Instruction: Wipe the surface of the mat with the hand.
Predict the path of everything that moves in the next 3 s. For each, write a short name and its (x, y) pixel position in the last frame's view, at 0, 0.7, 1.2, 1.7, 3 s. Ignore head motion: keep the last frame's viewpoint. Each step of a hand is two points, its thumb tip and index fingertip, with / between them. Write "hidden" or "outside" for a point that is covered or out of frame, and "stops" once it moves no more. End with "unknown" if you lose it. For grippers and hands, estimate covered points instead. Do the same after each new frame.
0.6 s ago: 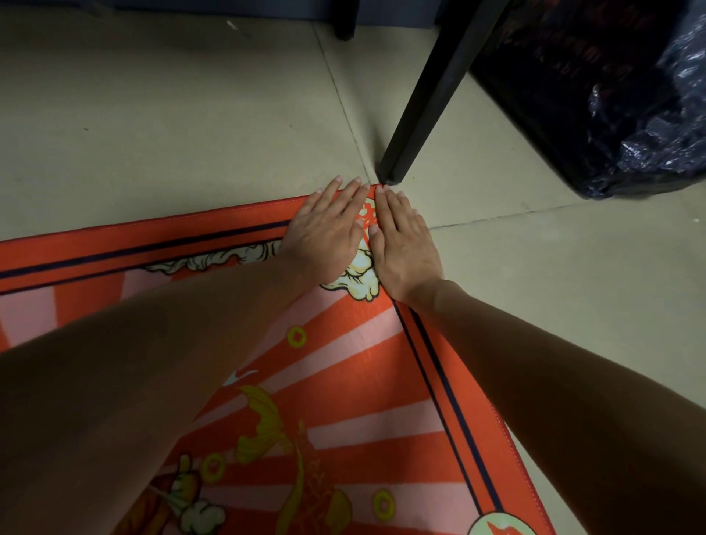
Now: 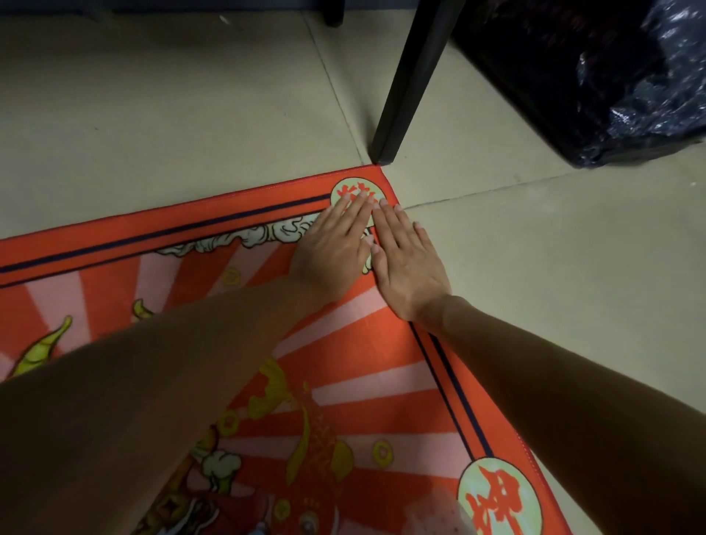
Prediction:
left hand: (364, 239)/(362, 208) (364, 260)/(361, 220) (415, 416)/(402, 359) (414, 422)/(399, 364) outside/(421, 481)
right hand: (378, 244)/(380, 205) (417, 337)/(421, 290) (418, 338)/(424, 290) (465, 441)/(470, 384) (446, 510)/(462, 443)

